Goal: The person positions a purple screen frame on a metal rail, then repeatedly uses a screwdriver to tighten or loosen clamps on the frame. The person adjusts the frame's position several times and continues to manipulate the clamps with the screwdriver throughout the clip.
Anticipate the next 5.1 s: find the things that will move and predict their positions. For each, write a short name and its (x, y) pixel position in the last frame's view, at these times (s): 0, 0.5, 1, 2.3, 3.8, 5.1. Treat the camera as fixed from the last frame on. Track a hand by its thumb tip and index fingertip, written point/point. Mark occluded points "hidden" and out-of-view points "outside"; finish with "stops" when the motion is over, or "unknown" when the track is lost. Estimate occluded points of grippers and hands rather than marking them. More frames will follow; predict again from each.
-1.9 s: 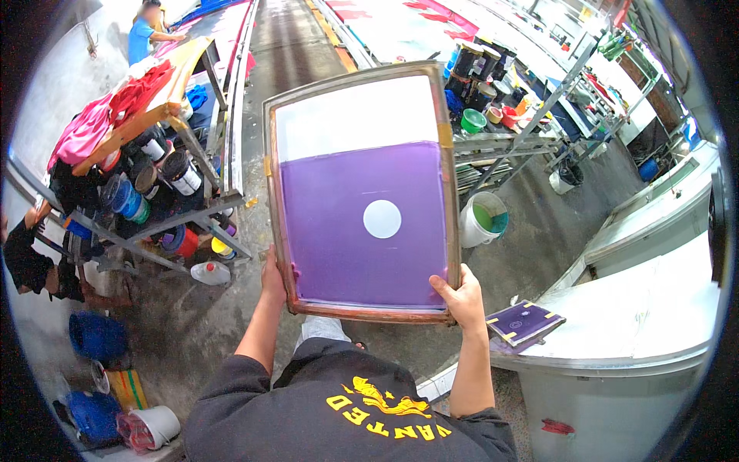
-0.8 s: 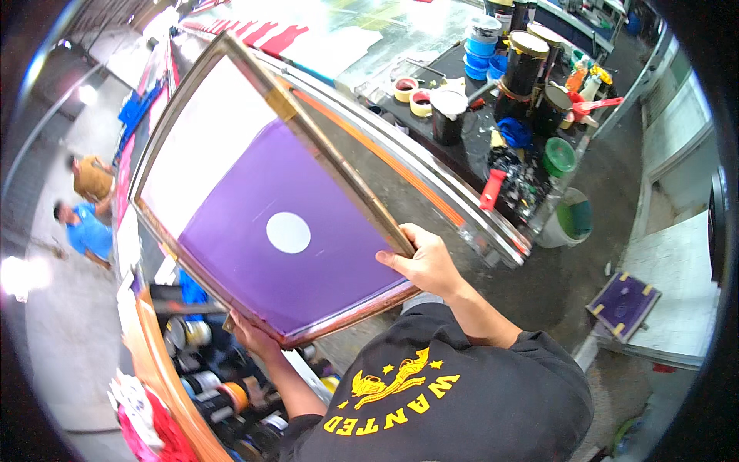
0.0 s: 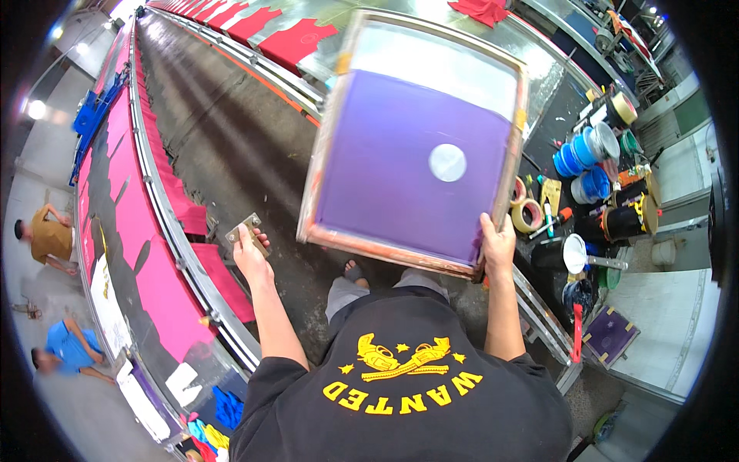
purple screen printing frame: (416, 148) (435, 93) (387, 80) stops
T-shaped metal clamp bracket: (245, 229) (243, 148) (265, 85) (314, 78) (380, 129) (357, 131)
left hand: (239, 225)/(251, 226) (259, 146)/(253, 148) (264, 74)/(269, 86) (317, 72)/(319, 82) (314, 89)/(310, 90) (329, 80)/(328, 77)
right hand: (484, 214)/(488, 206) (466, 145)/(475, 146) (410, 122)/(418, 128) (406, 127)/(425, 130) (404, 143)/(395, 155) (367, 144)/(356, 150)

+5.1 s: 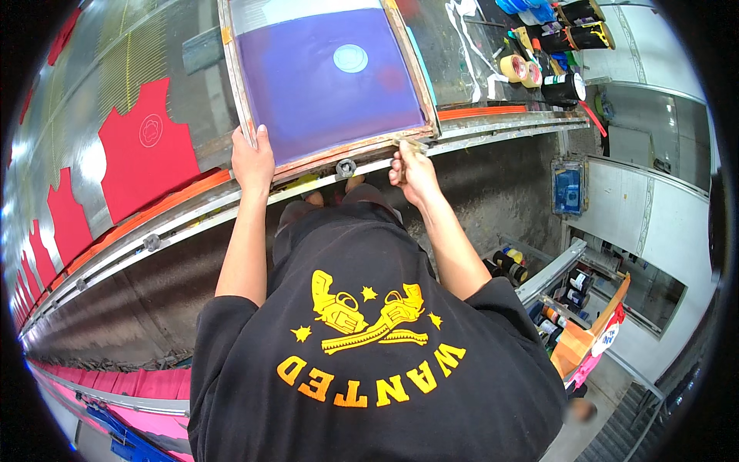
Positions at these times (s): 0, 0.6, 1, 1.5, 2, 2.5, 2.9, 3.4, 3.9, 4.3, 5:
T-shaped metal clamp bracket: (411, 147) (410, 144) (383, 147) (370, 156) stops
left hand: (262, 128)/(244, 127) (261, 128)/(244, 127) (260, 130)/(241, 129) (261, 130)/(242, 129) (257, 136)/(245, 126) (250, 136)/(233, 129) (248, 116)/(231, 109) (245, 120)/(230, 115) (245, 123)/(232, 116) unknown
right hand: (407, 141)/(398, 155) (428, 130)/(406, 152) (402, 133)/(382, 162) (387, 140)/(383, 171) (413, 100)/(425, 89) (404, 105)/(417, 89) (400, 79)/(411, 65) stops

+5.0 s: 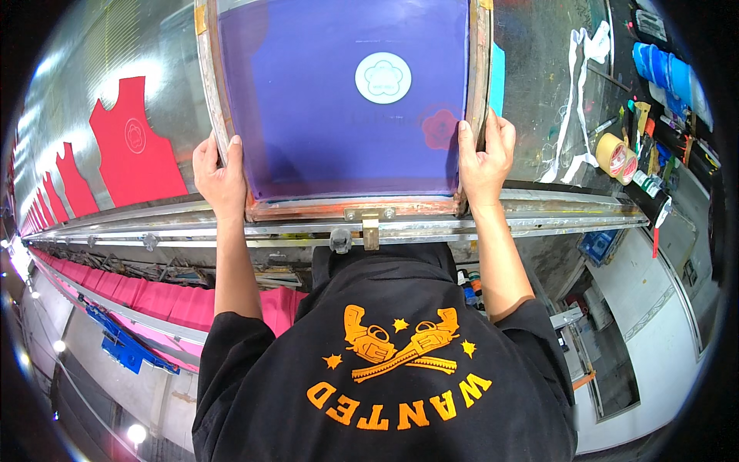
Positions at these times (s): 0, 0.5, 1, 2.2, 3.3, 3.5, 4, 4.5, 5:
orange-handled screwdriver: (649, 132) (649, 132) (649, 132) (646, 136) (674, 138) (688, 208) (677, 235) (482, 198) (486, 221)
left hand: (236, 139)/(221, 128) (236, 139)/(221, 127) (235, 136)/(215, 125) (298, 210)/(284, 187) (303, 221)/(289, 198) (304, 223)/(291, 200) (304, 225)/(291, 201) (307, 213)/(299, 193) (303, 215)/(297, 200)
right hand: (463, 126)/(485, 104) (464, 125)/(486, 104) (460, 122)/(488, 103) (637, 139)/(641, 148) (661, 161)/(661, 162) (680, 198)/(672, 188) (686, 256)/(677, 206) (456, 200)/(472, 200) (463, 201)/(472, 202)

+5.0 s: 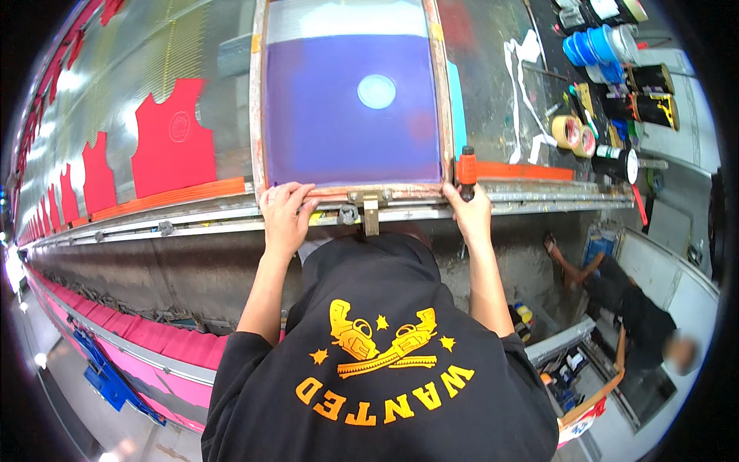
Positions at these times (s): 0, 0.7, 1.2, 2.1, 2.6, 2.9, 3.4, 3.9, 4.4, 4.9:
purple screen printing frame: (351, 90) (368, 119) (375, 119) (379, 125) (381, 124) (376, 121) (349, 95) (346, 139) (345, 151) (345, 149)
orange-handled screwdriver: (466, 185) (504, 318) (479, 311) (482, 296) (480, 295) (472, 288) (396, 323) (276, 304) (266, 302) (266, 302)
left hand: (315, 202)/(310, 187) (370, 211)/(364, 187) (428, 189)/(429, 166) (427, 188)/(427, 166) (423, 186)/(424, 167) (424, 187)/(427, 168) (266, 133)/(256, 128) (262, 155)/(266, 161) stops
right hand: (447, 185)/(456, 190) (483, 314)/(485, 280) (435, 287)/(447, 265) (432, 263)/(450, 254) (428, 262)/(445, 249) (433, 264)/(433, 246) (391, 298)/(394, 279) (289, 287)/(301, 269) (280, 283)/(294, 264) (281, 282)/(296, 265)

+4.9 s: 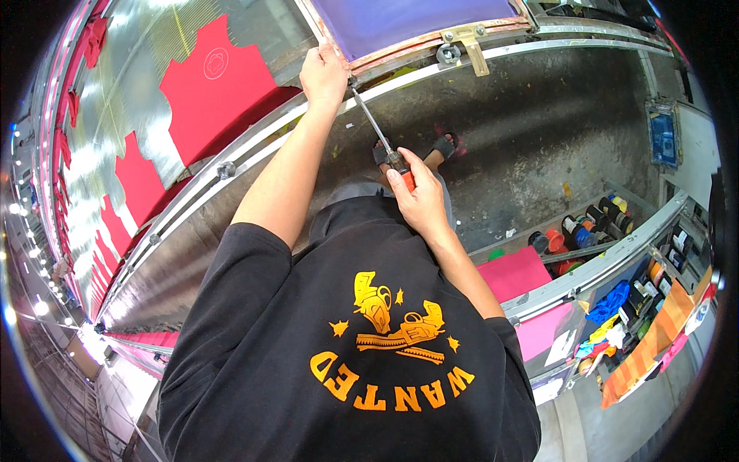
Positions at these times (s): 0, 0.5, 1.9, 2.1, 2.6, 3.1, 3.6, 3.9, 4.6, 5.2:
purple screen printing frame: (410, 16) (409, 18) (410, 20) (407, 22) (405, 24) (406, 23) outside outside outside outside
orange-handled screwdriver: (393, 158) (396, 156) (394, 158) (393, 157) (388, 152) (385, 159) (391, 155) (511, 148) outside outside
left hand: (325, 42)/(329, 57) (326, 42)/(331, 57) (326, 42)/(331, 56) (326, 43)/(330, 57) (324, 44)/(327, 57) (325, 44)/(329, 55) (336, 49)/(332, 60) (333, 49)/(338, 61) (290, 69)/(298, 69) (317, 17)/(300, 28)
right hand: (391, 173)/(402, 152) (394, 171)/(405, 152) (393, 178)/(404, 152) (394, 176)/(403, 150) (391, 170)/(395, 148) (379, 172)/(390, 144) (391, 176)/(393, 152) (508, 162)/(511, 138) outside outside

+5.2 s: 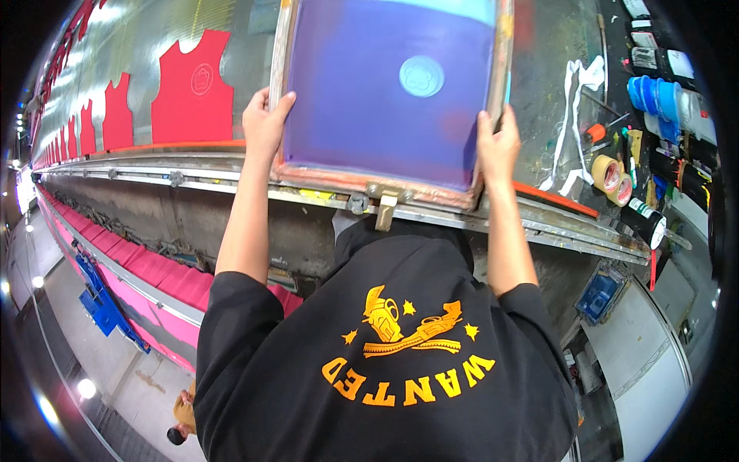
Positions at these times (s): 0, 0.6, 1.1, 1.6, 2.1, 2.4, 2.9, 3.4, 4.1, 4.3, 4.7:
purple screen printing frame: (390, 79) (388, 76) (389, 77) (388, 78) (388, 75) (386, 63) (439, 237) stops
left hand: (291, 93)/(279, 88) (294, 100)/(283, 88) (293, 103)/(280, 91) (292, 105)/(280, 93) (290, 106)/(279, 96) (271, 93)/(259, 91) (473, 102)/(484, 97) (432, 318)/(458, 314) (422, 240)/(420, 218) (394, 216)/(388, 197) (337, 211)/(333, 206)
right hand: (482, 112)/(503, 102) (476, 117)/(496, 103) (478, 119)/(496, 105) (477, 122)/(496, 108) (475, 121)/(494, 108) (461, 95)/(480, 92) (470, 195)/(522, 177) (478, 302)/(480, 272) (445, 389)/(449, 375) (440, 371)/(441, 361) (449, 307)/(440, 299)

